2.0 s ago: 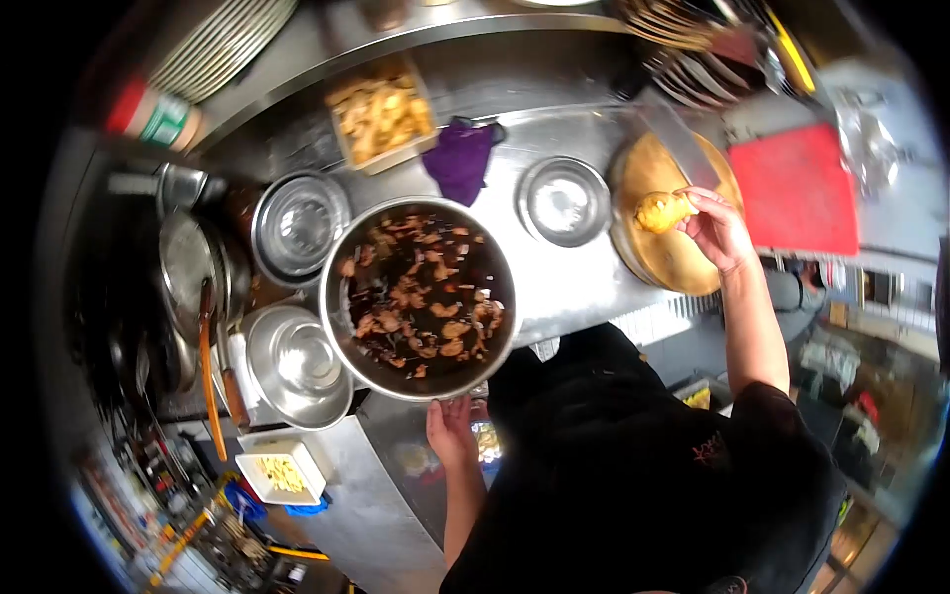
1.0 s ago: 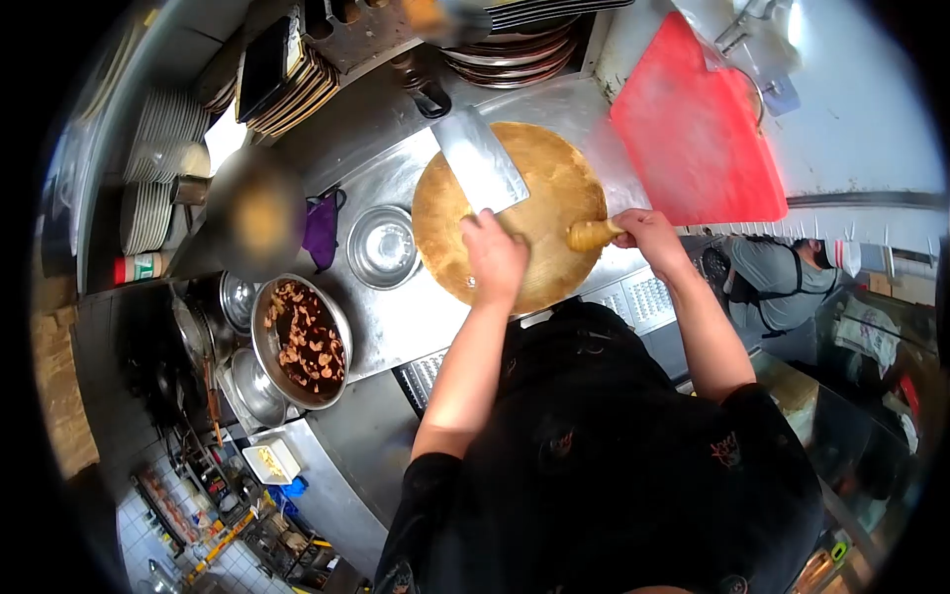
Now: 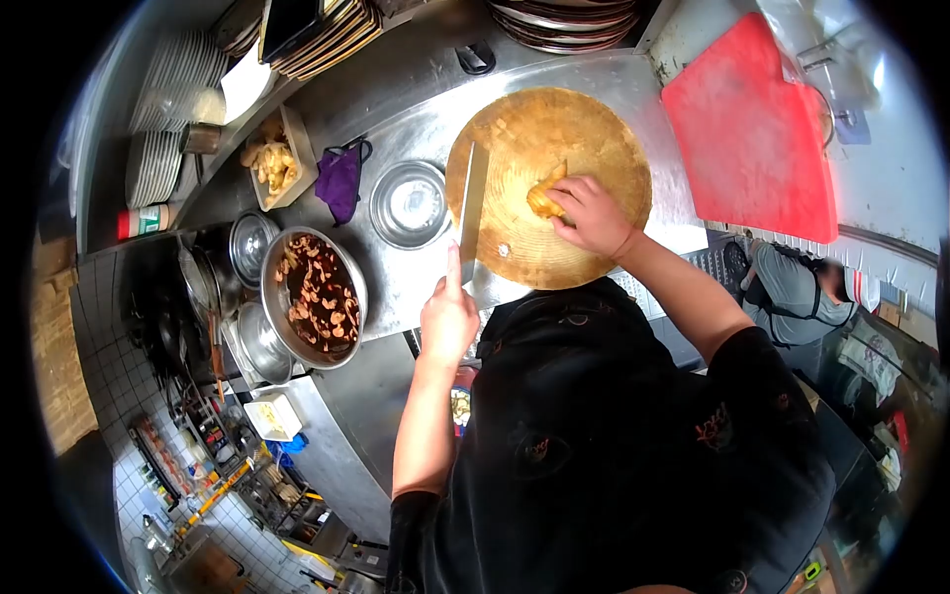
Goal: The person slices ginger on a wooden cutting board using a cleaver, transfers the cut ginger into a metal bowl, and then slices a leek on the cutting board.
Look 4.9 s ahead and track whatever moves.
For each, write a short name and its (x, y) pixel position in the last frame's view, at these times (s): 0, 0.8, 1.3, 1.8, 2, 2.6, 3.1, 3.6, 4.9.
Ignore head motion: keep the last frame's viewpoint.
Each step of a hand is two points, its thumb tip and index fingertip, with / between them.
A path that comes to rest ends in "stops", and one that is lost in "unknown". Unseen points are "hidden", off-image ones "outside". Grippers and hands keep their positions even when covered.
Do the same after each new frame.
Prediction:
steel cleaver with wooden handle: (472, 208) (524, 201) (522, 186) (534, 188) (526, 187) (525, 189) (527, 190) (519, 195) (547, 190)
left hand: (463, 293)/(449, 242) (483, 301)/(496, 249) (488, 283)/(499, 230) (492, 288)/(503, 235) (488, 287)/(498, 231) (491, 290)/(499, 235) (493, 300)/(500, 241) (493, 273)/(491, 221) (506, 288)/(516, 233)
right hand: (557, 220)/(549, 194) (571, 227)/(557, 209) (566, 222)/(553, 202) (568, 221)/(552, 205) (569, 221)/(559, 208) (572, 219)/(556, 205) (572, 218)/(555, 208) (570, 214)/(559, 201) (578, 215)/(571, 203)

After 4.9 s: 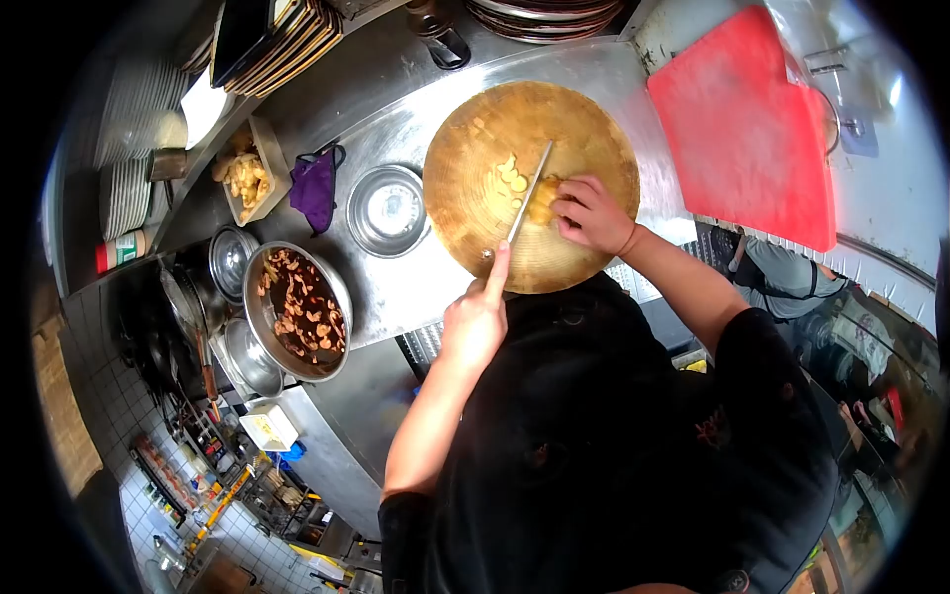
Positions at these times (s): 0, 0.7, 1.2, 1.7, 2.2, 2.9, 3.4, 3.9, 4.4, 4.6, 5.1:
piece of ginger: (546, 200) (549, 198) (546, 201) (549, 209) (553, 207) (553, 206) (531, 200) (532, 209) stops
steel cleaver with wooden handle: (530, 193) (533, 189) (500, 195) (528, 204) (538, 196) (543, 195) (499, 199) (517, 195) (519, 197) (530, 185) (526, 185)
left hand: (491, 299)/(500, 243) (494, 297)/(501, 239) (476, 278)/(471, 225) (484, 299)/(495, 250) (491, 291)/(506, 239) (495, 293)/(510, 237) (469, 281)/(466, 227) (473, 303)/(486, 249) (478, 306)/(494, 244) (486, 291)/(501, 228) (488, 293)/(502, 231)
right hand: (563, 218)/(556, 207) (564, 215)/(557, 204) (558, 217)/(548, 201) (572, 227)/(562, 214) (568, 226)/(563, 217) (566, 225)/(564, 216) (543, 224)/(527, 204) (547, 228)/(536, 212) (550, 216)/(543, 213) stops

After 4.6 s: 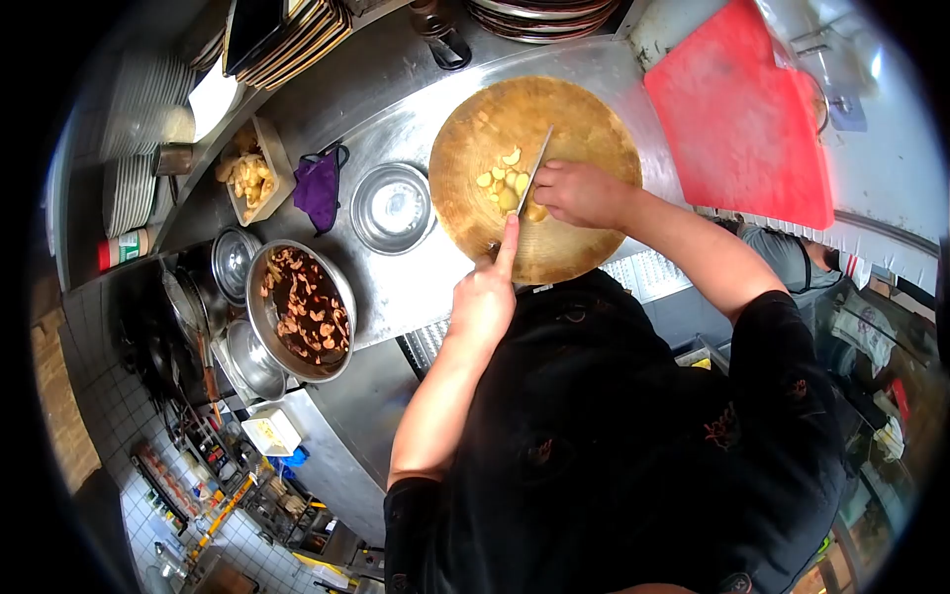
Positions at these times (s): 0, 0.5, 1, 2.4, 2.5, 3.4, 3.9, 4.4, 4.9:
piece of ginger: (536, 206) (538, 204) (538, 203) (557, 216) (552, 214) (543, 200) (542, 205) stops
steel cleaver with wooden handle: (533, 175) (529, 175) (518, 187) (514, 197) (519, 196) (522, 196) (531, 178) (532, 192) (537, 186)
left hand: (492, 282)/(506, 217) (494, 283)/(506, 220) (491, 272)/(494, 213) (499, 280)/(489, 226) (498, 283)/(493, 227) (513, 306)/(503, 247) (533, 289)/(520, 226) (530, 308)/(517, 247) (538, 304)/(523, 241)
right hand: (552, 208)/(548, 202) (556, 207)/(550, 202) (557, 207)/(545, 197) (572, 220)/(552, 209) (564, 214)/(547, 207) stops

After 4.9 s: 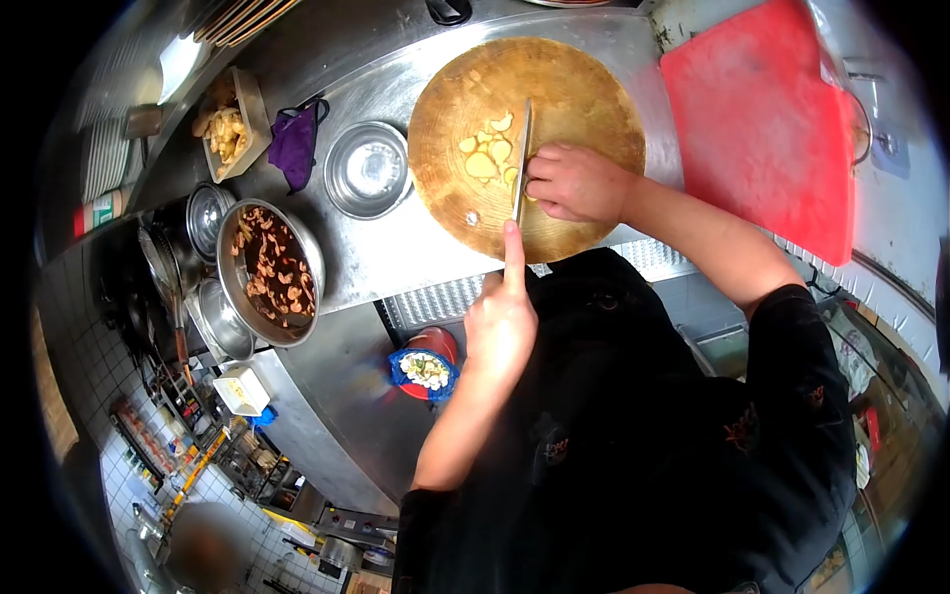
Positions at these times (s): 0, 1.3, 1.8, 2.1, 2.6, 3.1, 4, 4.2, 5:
piece of ginger: (530, 189) (549, 175) (550, 177) (552, 175) (553, 175) (557, 177) stops
steel cleaver with wooden handle: (522, 162) (531, 155) (539, 151) (539, 151) (542, 148) (527, 160) (539, 152) (546, 160) (550, 144)
left hand: (510, 292)/(499, 223) (497, 285)/(502, 213) (502, 276)/(510, 206) (503, 272)/(509, 204) (506, 271)/(511, 203) (501, 258)/(495, 191) (492, 271)/(506, 207) (493, 277)/(511, 212) (496, 270)/(515, 197)
right hand: (547, 202)/(542, 194) (566, 183)/(546, 172) (567, 183)/(544, 171) (569, 182)/(545, 171) (571, 182)/(547, 170) (570, 183)/(549, 174) (581, 183)/(554, 166) stops

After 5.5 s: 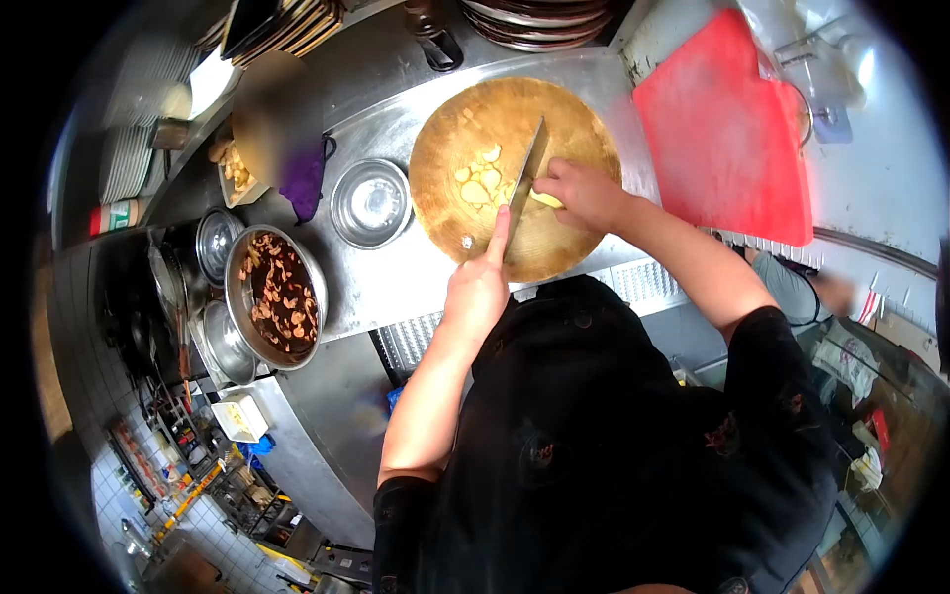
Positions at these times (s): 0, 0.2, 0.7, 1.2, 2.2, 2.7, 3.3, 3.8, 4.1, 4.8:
piece of ginger: (546, 198) (568, 167) (505, 192) (528, 182) (570, 166) stops
steel cleaver with wooden handle: (525, 172) (516, 176) (500, 209) (527, 229) (454, 209) (464, 182) (467, 169) (476, 162) (474, 164) (489, 156)
left hand: (493, 274)/(499, 210) (491, 278)/(482, 225) (481, 286)/(483, 258) (498, 302)/(504, 277) (457, 295)/(439, 259) (450, 286)/(449, 229) (453, 276)/(452, 217) (456, 273)/(460, 209) (454, 271)/(456, 207) (461, 269)/(471, 203)
right hand: (564, 209)/(540, 191) (577, 186)/(565, 161) (530, 213)/(534, 205) (498, 173)/(500, 171) (494, 210)/(479, 202) (495, 205)/(483, 201) (491, 206)/(486, 201) (493, 207)/(491, 203) (494, 206)/(490, 201) (513, 200)/(505, 194)

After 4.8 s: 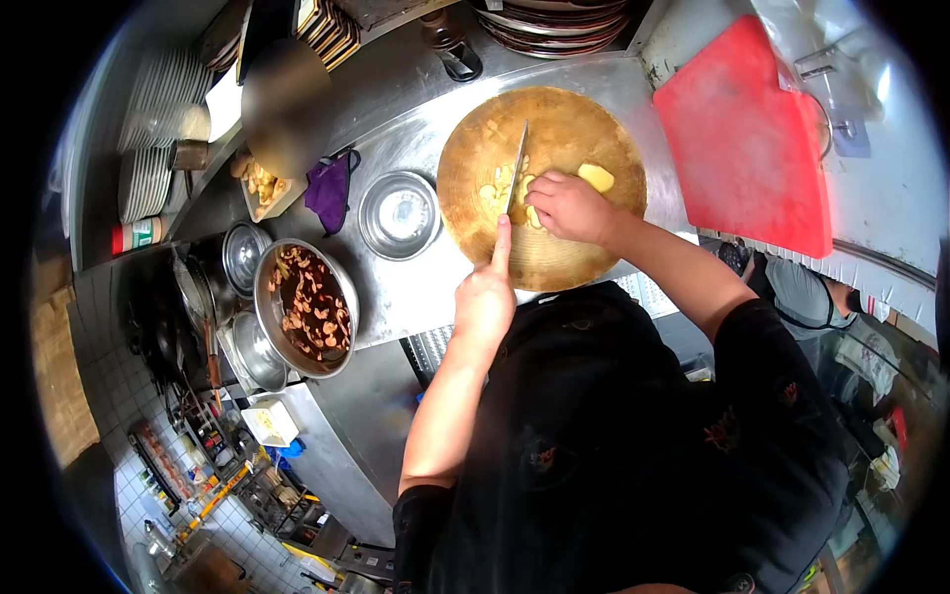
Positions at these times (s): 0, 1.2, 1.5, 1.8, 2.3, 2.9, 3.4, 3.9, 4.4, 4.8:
steel cleaver with wooden handle: (517, 171) (538, 184) (532, 184) (545, 196) (553, 197) (562, 211) (541, 209) (535, 214) (490, 211) (468, 238)
left hand: (493, 282)/(500, 218) (508, 297)/(521, 233) (505, 291)/(513, 230) (513, 301)/(526, 242) (520, 305)/(529, 247) (538, 297)/(536, 240) (525, 296)/(515, 246) (500, 302)/(502, 265) (490, 296)/(480, 268) (473, 305)/(444, 276)
right hand: (541, 213)/(533, 207) (559, 221)/(551, 215) (560, 221)/(554, 216) (573, 225)/(569, 219) (602, 224)/(598, 217) (622, 197)/(621, 185) (599, 211)/(598, 200) (609, 198)/(603, 181) (523, 231)/(546, 171) (509, 220)/(518, 157)

